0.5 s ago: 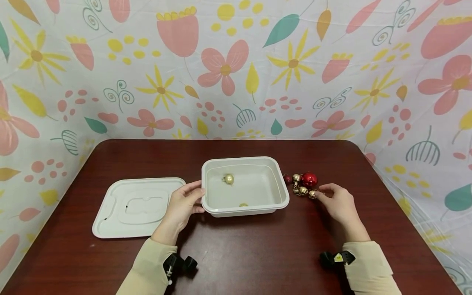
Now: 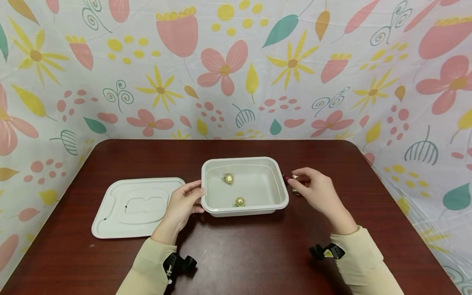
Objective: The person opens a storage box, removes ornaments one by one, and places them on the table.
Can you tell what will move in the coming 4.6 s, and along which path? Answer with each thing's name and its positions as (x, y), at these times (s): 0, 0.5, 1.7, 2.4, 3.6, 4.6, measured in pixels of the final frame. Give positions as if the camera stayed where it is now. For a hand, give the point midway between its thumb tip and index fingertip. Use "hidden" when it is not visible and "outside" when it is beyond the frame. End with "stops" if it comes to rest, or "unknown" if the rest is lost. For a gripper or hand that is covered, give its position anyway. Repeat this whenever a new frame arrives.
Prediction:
pale gold ball ornament: (240, 202) (240, 202) (242, 204) (255, 181) (320, 179) hidden
right hand: (299, 178) (260, 188) (251, 204) (264, 182) (329, 181) (330, 185)

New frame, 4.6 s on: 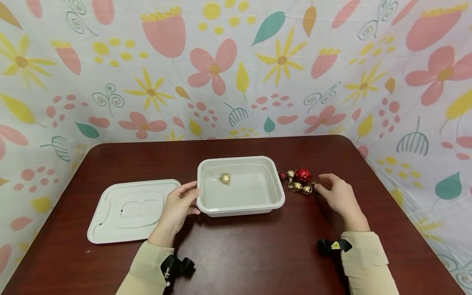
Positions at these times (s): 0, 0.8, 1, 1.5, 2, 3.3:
pale gold ball ornament: (225, 179) (225, 179) (225, 179) (225, 179) (226, 182) (291, 160)
right hand: (324, 180) (273, 173) (262, 172) (238, 178) (235, 185) (295, 162)

